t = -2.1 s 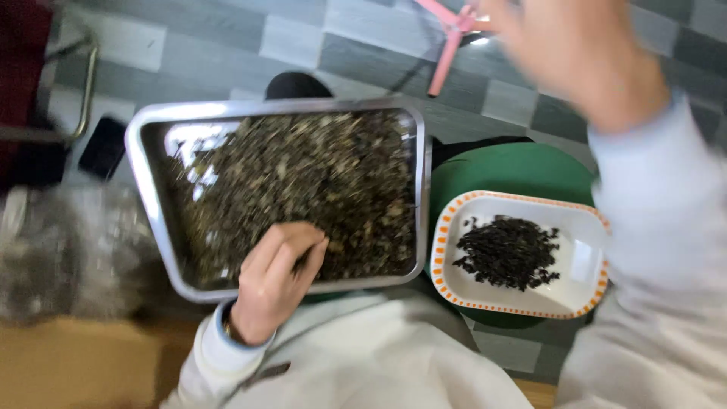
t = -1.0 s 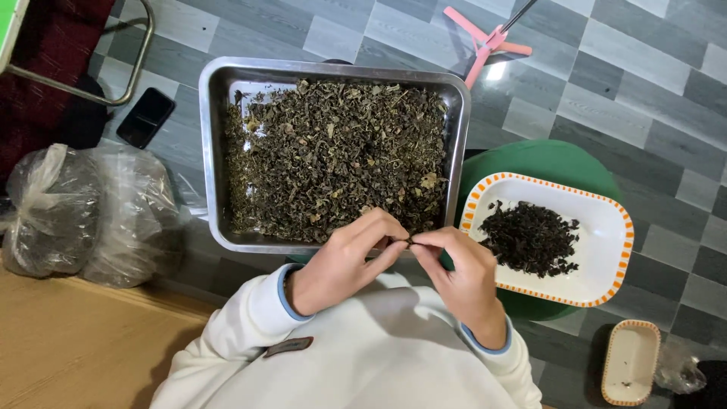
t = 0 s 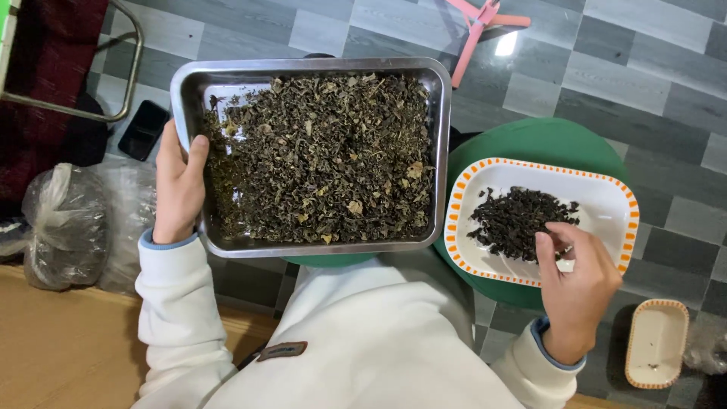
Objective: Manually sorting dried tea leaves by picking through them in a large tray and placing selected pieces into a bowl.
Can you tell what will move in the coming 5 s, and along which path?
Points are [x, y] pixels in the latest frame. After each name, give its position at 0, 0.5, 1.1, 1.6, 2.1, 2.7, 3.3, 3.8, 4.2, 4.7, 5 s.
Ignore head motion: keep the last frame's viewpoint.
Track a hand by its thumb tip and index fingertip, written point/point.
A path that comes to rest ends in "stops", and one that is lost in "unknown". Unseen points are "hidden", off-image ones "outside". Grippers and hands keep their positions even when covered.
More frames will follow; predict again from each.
small dark tea leaf piece: hidden hidden hidden hidden hidden [344, 190] [389, 208] hidden hidden hidden hidden
left hand: [202, 143]/[200, 122] [202, 135]/[205, 125] [301, 188]/[295, 179] [333, 180]/[318, 168] [332, 178]/[329, 171] [339, 190]/[339, 180] [376, 208]/[374, 200] [470, 245]/[481, 244] [431, 232]/[452, 209] [340, 184]/[363, 126] [310, 157]/[344, 133]
right hand: [542, 237]/[553, 229] [540, 233]/[551, 225] [439, 216]/[447, 202] [402, 205]/[412, 192] [402, 213]/[412, 199] [394, 212]/[392, 203] [401, 201]/[398, 208] [549, 238]/[556, 233] [553, 238]/[564, 232] [507, 233]/[518, 221] [504, 233]/[514, 221]

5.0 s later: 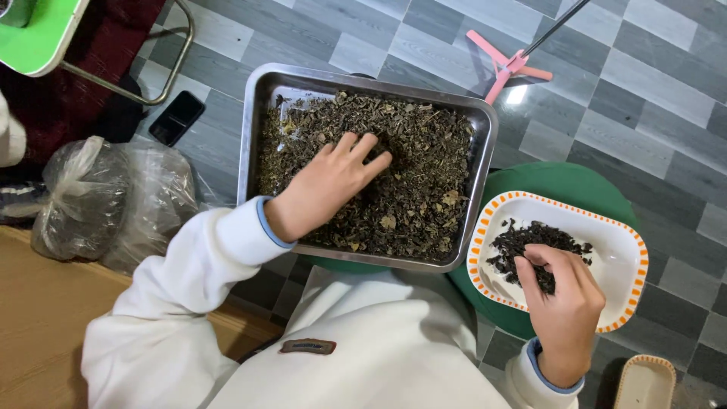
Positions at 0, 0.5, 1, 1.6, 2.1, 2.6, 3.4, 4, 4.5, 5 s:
small dark tea leaf piece: hidden hidden hidden hidden hidden hidden [415, 216] [429, 227] [438, 244] [561, 256]
left hand: [345, 169]/[382, 151] [369, 145]/[388, 124] [382, 143]/[382, 144] [388, 158]/[402, 160] [387, 159]/[402, 158] [388, 164]/[394, 158] [406, 221]/[413, 217] [425, 231]/[421, 223] [431, 243]/[440, 244] [407, 246]/[411, 236]
right hand: [522, 262]/[533, 251] [520, 258]/[531, 249] [518, 258]/[529, 248] [512, 253]/[521, 248] [511, 254]/[520, 251] [504, 255]/[512, 253] [417, 218]/[418, 218] [436, 225]/[435, 224] [439, 249]/[443, 243] [563, 261]/[575, 256]

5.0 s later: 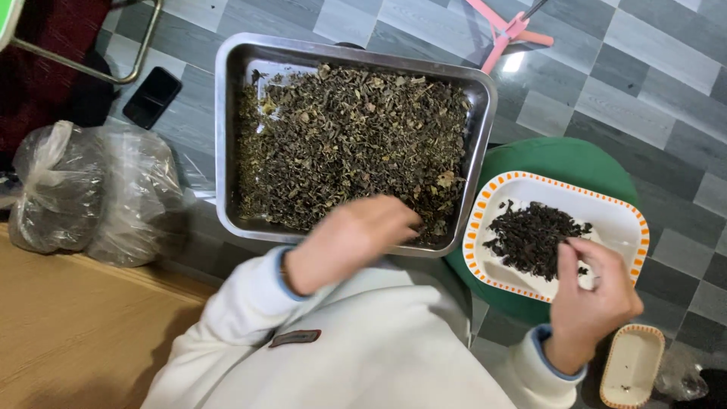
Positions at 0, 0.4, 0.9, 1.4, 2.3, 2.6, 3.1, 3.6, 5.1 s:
left hand: [406, 232]/[410, 222] [332, 189]/[318, 165] [373, 201]/[355, 154] [387, 192]/[381, 126] [375, 165]/[380, 136] [375, 164]/[382, 133] [382, 169]/[388, 134] [380, 169]/[389, 131] [361, 161]/[386, 122]
right hand: [565, 245]/[578, 240] [559, 248]/[575, 234] [416, 213]/[434, 175] [396, 203]/[401, 152] [406, 175]/[405, 142] [405, 176]/[404, 157] [401, 171]/[406, 167] [411, 173]/[413, 169] [409, 198]/[422, 188]

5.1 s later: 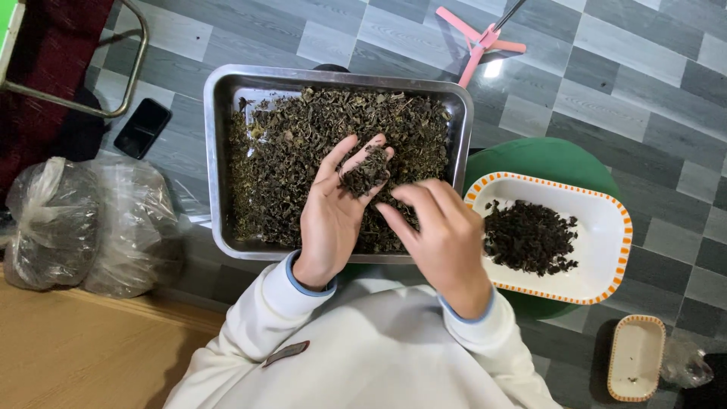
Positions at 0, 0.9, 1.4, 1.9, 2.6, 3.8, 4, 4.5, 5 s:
handful of dried tea leaves: [366, 173] [362, 178] [362, 180] [346, 175] [354, 181] hidden hidden hidden hidden
small dark tea leaf piece: hidden hidden hidden [383, 186] hidden [439, 212] [526, 237] hidden hidden
left hand: [336, 174]/[356, 134] [318, 181]/[354, 133] [319, 180]/[355, 133] [342, 186]/[339, 126] [337, 181]/[349, 133] [328, 193]/[359, 153] [344, 198]/[364, 171] [377, 159]/[387, 138] [393, 143]/[392, 136]
right hand: [386, 204]/[397, 194] [372, 180]/[379, 176] [377, 179]/[379, 177] [389, 185]/[391, 184] [364, 189]/[363, 181] [441, 213]/[446, 210] [527, 245]/[535, 238] [549, 259]/[559, 255] [542, 262]/[551, 258]

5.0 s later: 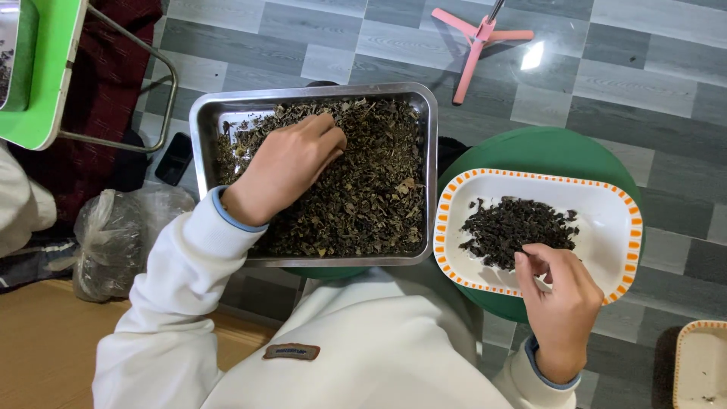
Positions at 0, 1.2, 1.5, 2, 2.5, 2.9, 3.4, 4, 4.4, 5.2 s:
left hand: [336, 147]/[334, 141] [326, 154]/[343, 137] [328, 161]/[336, 154] [327, 151]/[326, 144] [338, 199]/[351, 183] [342, 190]/[352, 182] [348, 192]/[354, 187] [342, 193]/[356, 186] [347, 194]/[351, 182] [367, 220]/[372, 213]
right hand: [523, 256]/[530, 251] [514, 253]/[520, 248] [512, 255]/[518, 250] [510, 254]/[516, 248] [504, 252]/[510, 246] [506, 254]/[511, 248] [503, 254]/[509, 249] [505, 260]/[510, 254] [505, 258]/[510, 252] [398, 239]/[404, 228]

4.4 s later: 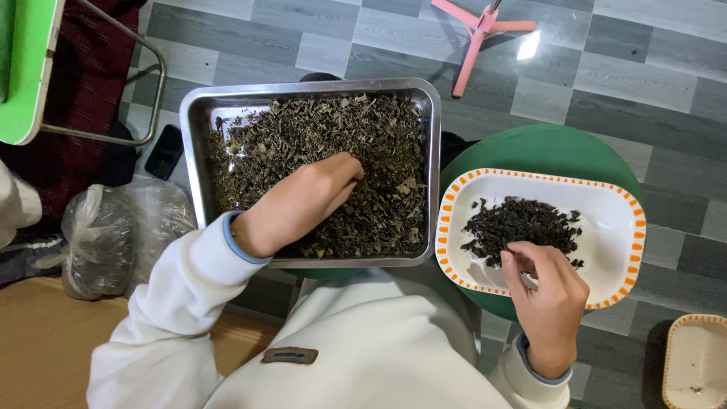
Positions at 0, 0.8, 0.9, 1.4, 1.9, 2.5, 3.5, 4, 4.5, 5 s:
small dark tea leaf piece: hidden [379, 218] [396, 233] [402, 234] [423, 236] hidden hidden hidden hidden hidden
small dark tea leaf piece: hidden hidden hidden hidden hidden hidden [367, 228] [375, 230] [505, 228] hidden
left hand: [348, 191]/[353, 179] [370, 218]/[374, 211] [387, 232]/[391, 225] [394, 237]/[399, 230] [348, 231]/[350, 227] [274, 173]/[268, 167] [355, 225]/[360, 221] [368, 225]/[368, 227] [307, 214]/[302, 210] [302, 181]/[296, 168]
right hand: [509, 255]/[515, 249] [402, 237]/[408, 226] [395, 235]/[401, 224] [406, 228]/[403, 230] [431, 238]/[428, 233] [535, 243]/[546, 232] [380, 235]/[379, 228] [386, 224]/[381, 226] [510, 233]/[514, 229] [551, 243]/[560, 235]

